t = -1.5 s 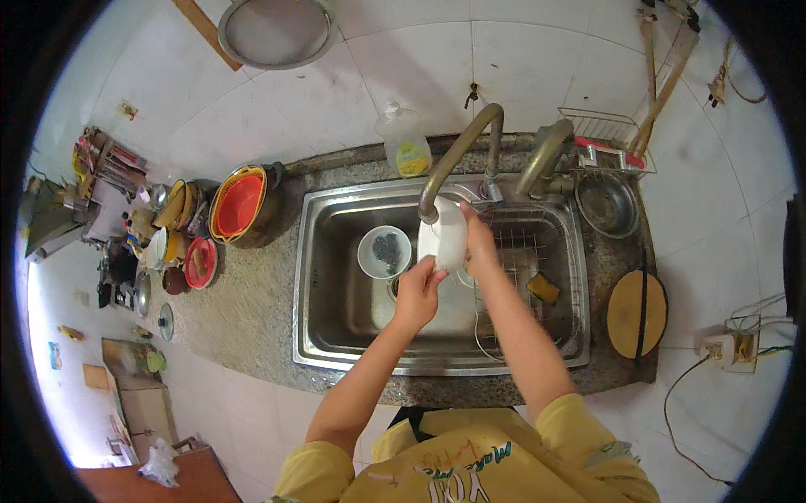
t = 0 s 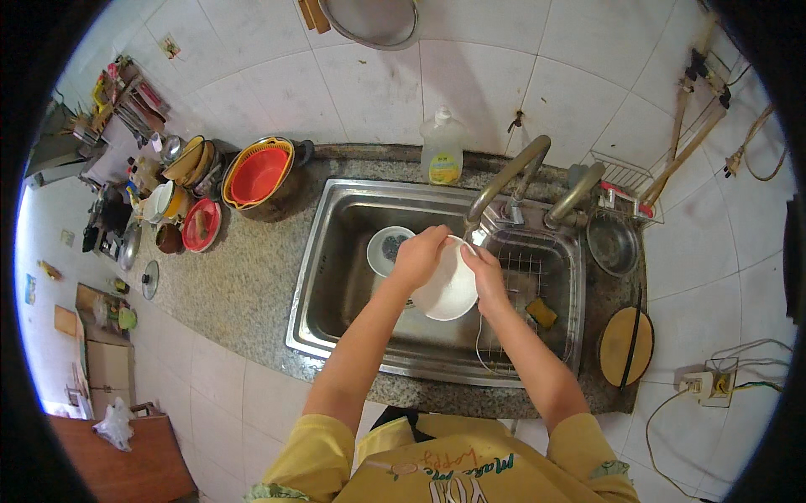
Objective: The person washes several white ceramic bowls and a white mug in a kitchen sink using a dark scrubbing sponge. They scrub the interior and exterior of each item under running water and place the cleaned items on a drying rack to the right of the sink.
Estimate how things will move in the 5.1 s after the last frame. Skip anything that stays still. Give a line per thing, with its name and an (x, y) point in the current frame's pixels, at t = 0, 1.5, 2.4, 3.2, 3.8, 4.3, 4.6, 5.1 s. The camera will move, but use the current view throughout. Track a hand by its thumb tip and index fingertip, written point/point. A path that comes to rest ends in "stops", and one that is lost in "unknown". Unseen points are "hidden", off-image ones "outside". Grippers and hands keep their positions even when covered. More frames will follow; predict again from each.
white ceramic bowl: (447, 279) (457, 278) (460, 235) (464, 267) (460, 257) (446, 255) (458, 246) (451, 262)
left hand: (448, 240)/(444, 239) (461, 251)/(461, 246) (447, 255)/(444, 236) (456, 245)/(459, 232) (428, 258)/(429, 236) (477, 252)/(481, 243) (427, 250)/(423, 250) (432, 267)/(432, 254)
right hand: (463, 247)/(458, 244) (484, 264)/(483, 257) (492, 248)/(493, 232) (479, 250)/(480, 243) (482, 251)/(480, 250) (475, 261)/(480, 257) (479, 259)/(472, 260) (464, 261)/(452, 241)

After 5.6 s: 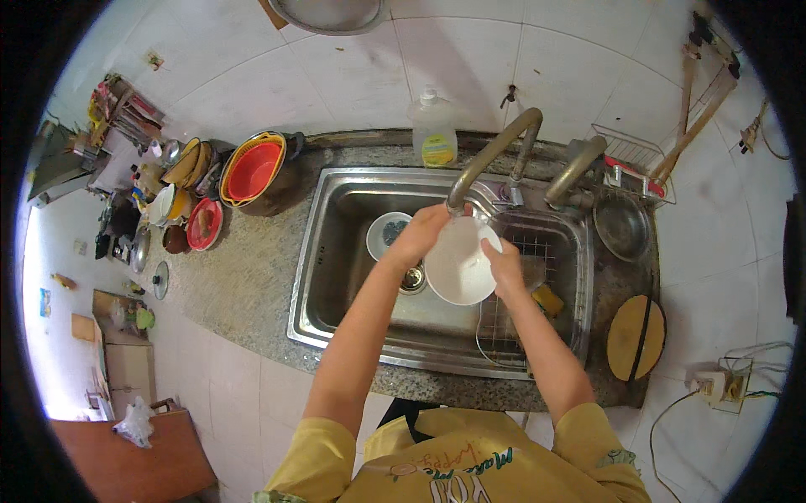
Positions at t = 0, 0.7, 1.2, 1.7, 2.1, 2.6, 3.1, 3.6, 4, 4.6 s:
white ceramic bowl: (462, 262) (451, 239) (379, 258) (210, 251) (132, 210) (148, 213) (159, 204) stops
white ceramic bowl: (389, 236) (389, 236) (389, 236) (404, 239) (386, 238) (406, 227) (433, 237) (467, 248) (455, 234) (438, 234)
small glass lid with black knob: (160, 279) (160, 279) (160, 279) (160, 279) (160, 279) (160, 279) (160, 279) (160, 279) (165, 292) (291, 266)
left hand: (455, 214)/(468, 216) (442, 263)/(420, 223) (360, 277)/(371, 243) (224, 278)/(230, 271) (147, 232)/(150, 233) (145, 229)/(150, 229) (155, 223)/(162, 224) (163, 292)/(156, 288) (167, 300)/(163, 301) (295, 281)/(292, 264)
right hand: (482, 241)/(480, 241) (465, 243)/(458, 258) (440, 252)/(435, 255) (403, 272)/(404, 244) (405, 266)/(412, 253) (463, 242)/(459, 236) (498, 239)/(498, 236) (536, 244)/(529, 241) (510, 236)/(522, 226) (500, 224)/(497, 223)

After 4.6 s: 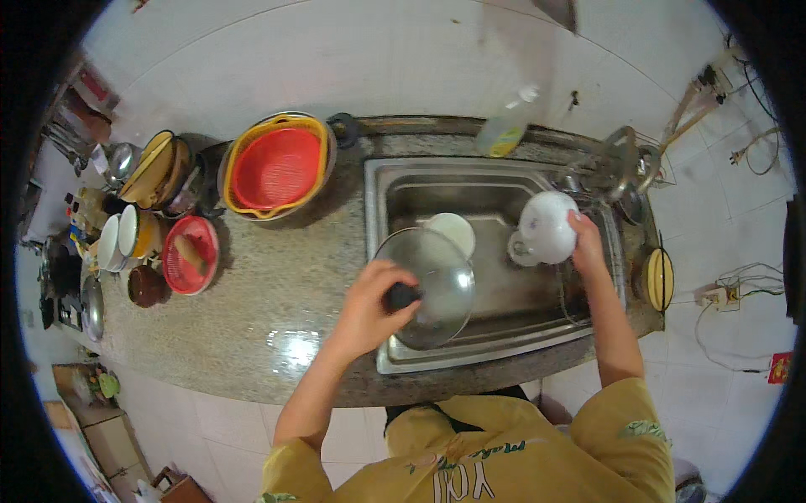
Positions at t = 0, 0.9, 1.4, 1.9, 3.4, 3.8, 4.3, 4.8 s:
white ceramic bowl: (549, 226) (583, 228) (564, 231) (573, 245) (587, 243) (587, 243) (593, 240) (600, 239)
dark steel wool scrubber: hidden hidden (537, 233) (541, 236) (562, 240) (571, 227) (580, 232) (566, 254)
small glass lid with black knob: (422, 288) (498, 282) (504, 292) stops
left hand: (412, 305)/(409, 285) (484, 274)/(477, 263) (497, 234)/(504, 236) (513, 238)/(506, 232) (518, 232)/(510, 230) (550, 240)/(541, 224) (551, 243)/(545, 228) (543, 252)/(536, 245)
right hand: (572, 212)/(561, 210) (556, 227)/(546, 226) (516, 270)/(510, 262) (526, 258)/(514, 240) (575, 246)/(560, 227) (563, 236)/(551, 221) (568, 231)/(555, 218) (571, 230)/(559, 215)

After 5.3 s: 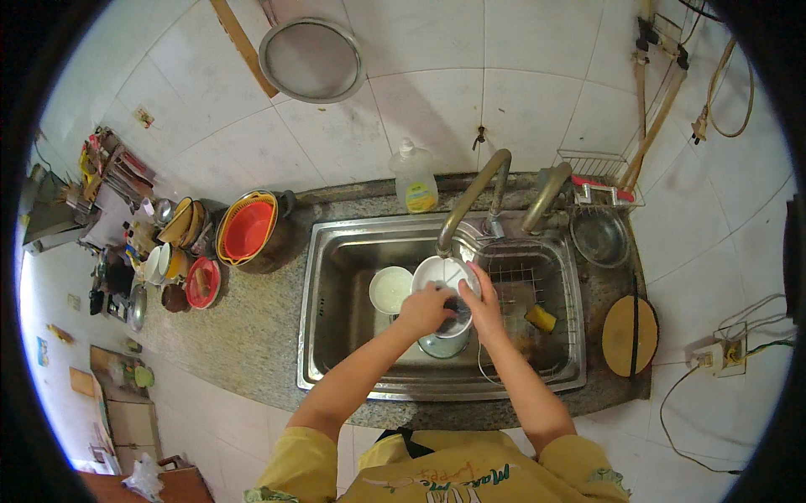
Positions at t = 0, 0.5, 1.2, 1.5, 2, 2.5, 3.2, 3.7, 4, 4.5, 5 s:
white ceramic bowl: (446, 294) (450, 291) (445, 298) (434, 293) (432, 308) (443, 311) (449, 298) (451, 273) (449, 275) (443, 298) (450, 282)
dark steel wool scrubber: (453, 308) (455, 283) (450, 298) (453, 288) (468, 270) (461, 284) (456, 302) (452, 313) (432, 291) (430, 283) (427, 276)
left hand: (454, 307)/(448, 291) (453, 283)/(442, 277) (448, 315)/(452, 303) (462, 292)/(458, 279) (451, 286)/(452, 264) (450, 288)/(461, 272) (442, 271)/(448, 255) (453, 297)/(460, 297) (427, 286)/(424, 279) (438, 276)/(445, 260) (433, 270)/(427, 268)
right hand: (464, 280)/(469, 264) (471, 278)/(477, 264) (463, 278)/(466, 263) (460, 278)/(465, 265) (456, 309)/(457, 281) (457, 308)/(461, 287) (458, 296)/(467, 261) (474, 284)/(480, 251) (474, 284)/(479, 275) (472, 291)/(472, 280) (483, 287)/(487, 270)

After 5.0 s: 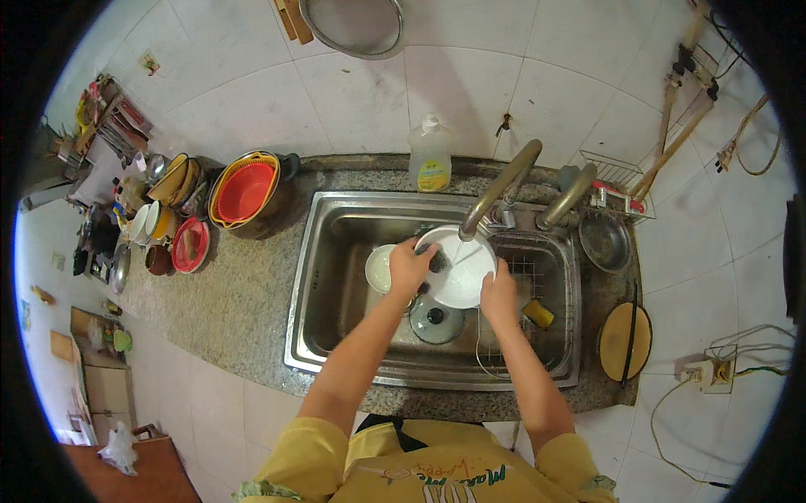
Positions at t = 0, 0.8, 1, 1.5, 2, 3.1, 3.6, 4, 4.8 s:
white ceramic bowl: (455, 267) (460, 259) (457, 251) (441, 269) (453, 256) (454, 279) (464, 284) (470, 268) (482, 273)
dark steel wool scrubber: (432, 258) (438, 258) (457, 290) (412, 265) (455, 293) (448, 248) (444, 249) (442, 306) (465, 286)
left hand: (438, 252)/(432, 250) (442, 253)/(433, 254) (450, 271)/(452, 273) (453, 255)/(460, 242) (449, 273)/(452, 274) (456, 246)/(436, 216) (449, 232)/(455, 237) (440, 271)/(465, 275) (457, 264)/(454, 248)
right hand: (489, 277)/(494, 259) (491, 276)/(496, 254) (475, 275)/(479, 259) (469, 271)/(472, 257) (472, 279)/(475, 265) (482, 261)/(469, 267) (506, 263)/(490, 284) (522, 260)/(504, 256) (527, 265)/(507, 265)

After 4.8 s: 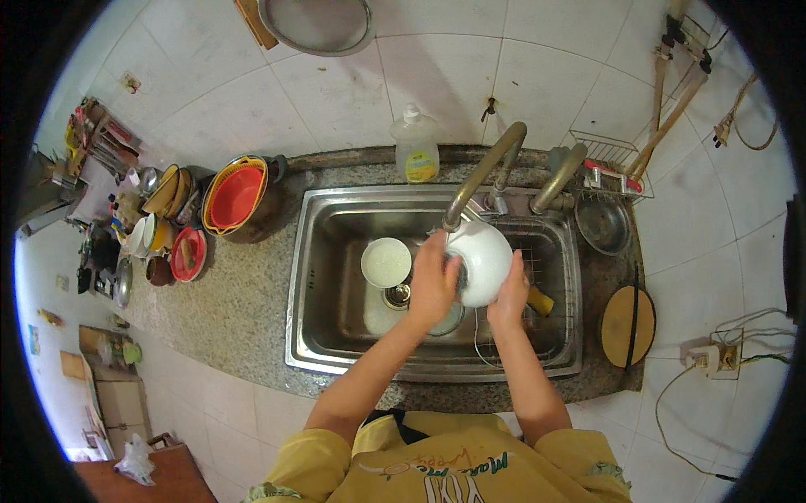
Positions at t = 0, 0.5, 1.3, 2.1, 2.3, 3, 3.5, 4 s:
white ceramic bowl: (475, 263) (478, 246) (464, 257) (461, 279) (463, 279) (462, 270) (451, 265) (464, 270)
dark steel wool scrubber: (457, 277) (442, 276) (420, 274) (440, 239) (433, 247) (416, 266) (408, 262) (483, 257)
left hand: (448, 255)/(444, 239) (482, 269)/(466, 237) (425, 240)/(447, 240) (444, 225)/(440, 236) (475, 247)/(465, 248) (419, 231)/(434, 236) (417, 235)/(435, 233) (475, 246)/(472, 237)
right hand: (521, 252)/(501, 252) (522, 241)/(498, 244) (511, 239)/(491, 247) (503, 247)/(477, 272) (500, 245)/(474, 271) (515, 248)/(490, 261) (499, 249)/(481, 252) (490, 251)/(479, 248)

